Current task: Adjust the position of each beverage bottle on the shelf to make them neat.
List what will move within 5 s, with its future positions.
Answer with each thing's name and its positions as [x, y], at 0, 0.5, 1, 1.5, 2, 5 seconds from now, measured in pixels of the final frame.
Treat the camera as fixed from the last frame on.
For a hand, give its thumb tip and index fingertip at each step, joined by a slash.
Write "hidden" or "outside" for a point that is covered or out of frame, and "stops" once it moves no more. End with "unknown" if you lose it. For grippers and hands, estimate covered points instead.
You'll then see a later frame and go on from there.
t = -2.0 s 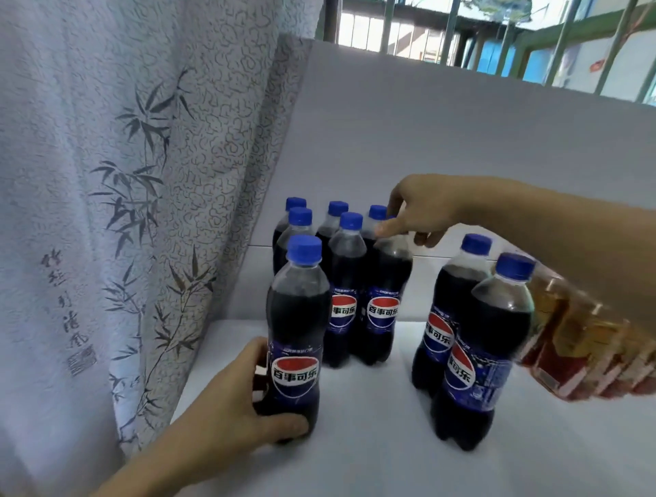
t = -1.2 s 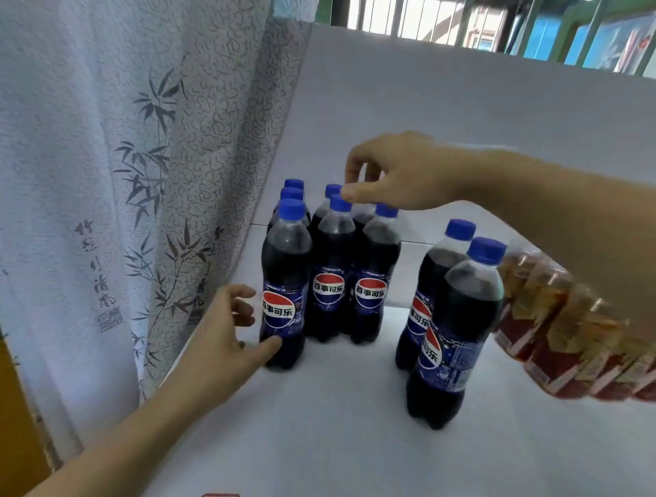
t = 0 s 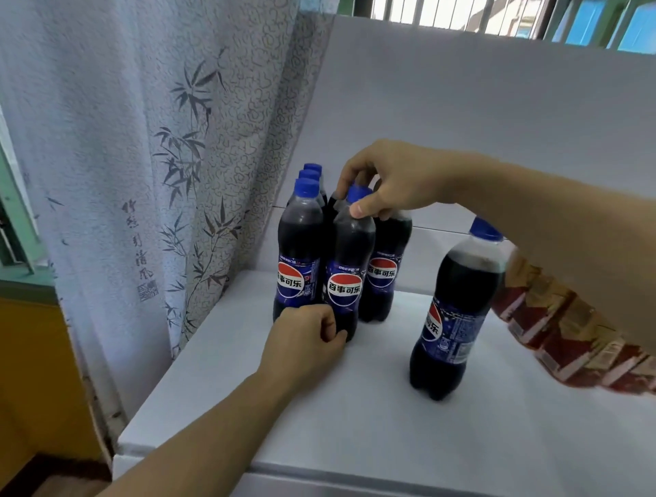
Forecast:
Pepsi bottle with blue cap: [299, 251] [299, 251] [299, 251] [299, 251] [296, 260] [293, 263]
Pepsi bottle with blue cap: [457, 313] [456, 314] [396, 278] stops
left hand: [343, 333]/[325, 340] [338, 338]/[320, 344] [338, 343]/[323, 349] [319, 308]/[298, 329] [292, 323]/[291, 284] [283, 243]/[311, 257]
right hand: [352, 209]/[343, 201] [437, 245]/[468, 242] [399, 219]/[394, 219] [427, 234]/[447, 201] [369, 338]/[388, 295] [393, 260]/[370, 269]

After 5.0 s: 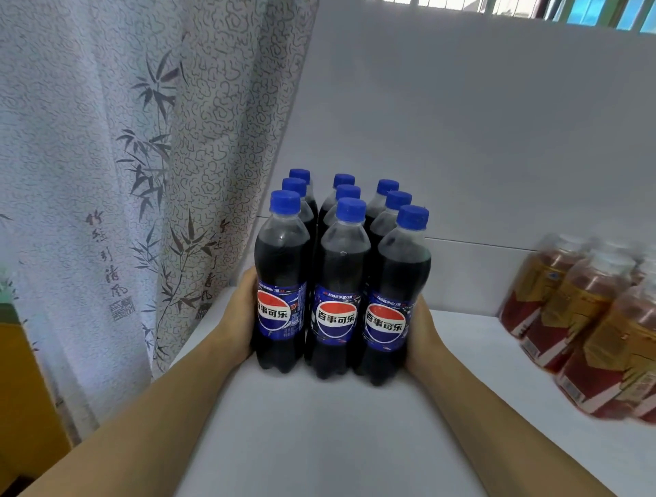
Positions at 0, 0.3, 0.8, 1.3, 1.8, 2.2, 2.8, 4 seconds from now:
Pepsi bottle with blue cap: [339, 292] [341, 290] [340, 292] [339, 287] [338, 290] [340, 308] stops
Pepsi bottle with blue cap: [395, 297] [395, 297] [395, 295] [394, 291] [394, 293] [394, 294] [394, 296] [409, 300]
left hand: [269, 262]/[302, 278] [305, 351]/[294, 297] [313, 355]/[291, 281] [317, 372]/[289, 301] [299, 370]/[287, 307] [302, 372]/[285, 311] [312, 376]/[279, 308] [571, 308]/[557, 311]
right hand: [395, 276]/[369, 288] [385, 323]/[397, 281] [355, 362]/[380, 298] [332, 357]/[384, 291] [360, 376]/[388, 301] [365, 376]/[393, 323] [371, 375]/[390, 319] outside

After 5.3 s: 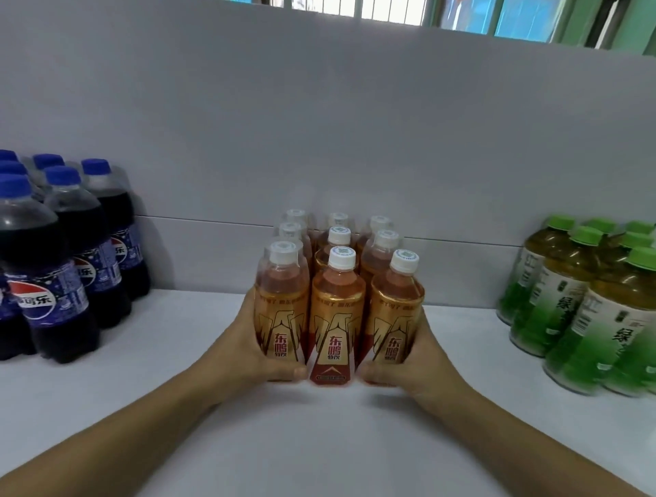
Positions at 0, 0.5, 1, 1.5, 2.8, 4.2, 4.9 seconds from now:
group of amber energy drink bottles: [336, 302] [335, 295] [334, 295] [330, 293] [334, 295] [367, 300] [367, 300]
group of green tea bottles: [589, 305] [589, 305] [589, 305] [589, 305] [589, 305] [606, 309] [577, 311]
left hand: [303, 382]/[289, 293] [319, 361]/[290, 291] [324, 365]/[282, 302] [235, 250]/[288, 266] [327, 369]/[272, 303] [559, 293]/[551, 296] [529, 296]/[560, 312]
right hand: [360, 378]/[382, 300] [348, 362]/[384, 296] [344, 367]/[390, 291] [430, 262]/[396, 266] [339, 360]/[394, 292] outside/[637, 307] [633, 305]/[604, 312]

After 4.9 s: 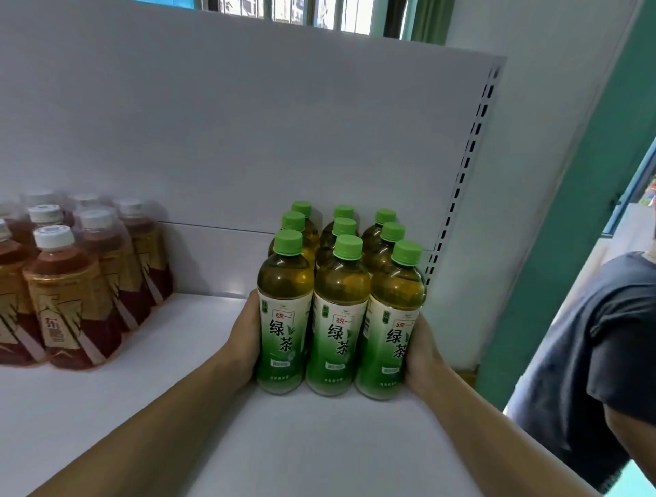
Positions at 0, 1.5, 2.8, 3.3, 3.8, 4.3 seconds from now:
left hand: [264, 285]/[295, 304] [319, 378]/[286, 298] [272, 296]/[274, 285] [275, 283]/[297, 323] [265, 268]/[304, 289] [320, 376]/[286, 297]
right hand: [398, 301]/[368, 307] [339, 371]/[378, 310] [440, 303]/[439, 273] [399, 288]/[366, 295] [412, 277]/[373, 283] [338, 367]/[378, 307]

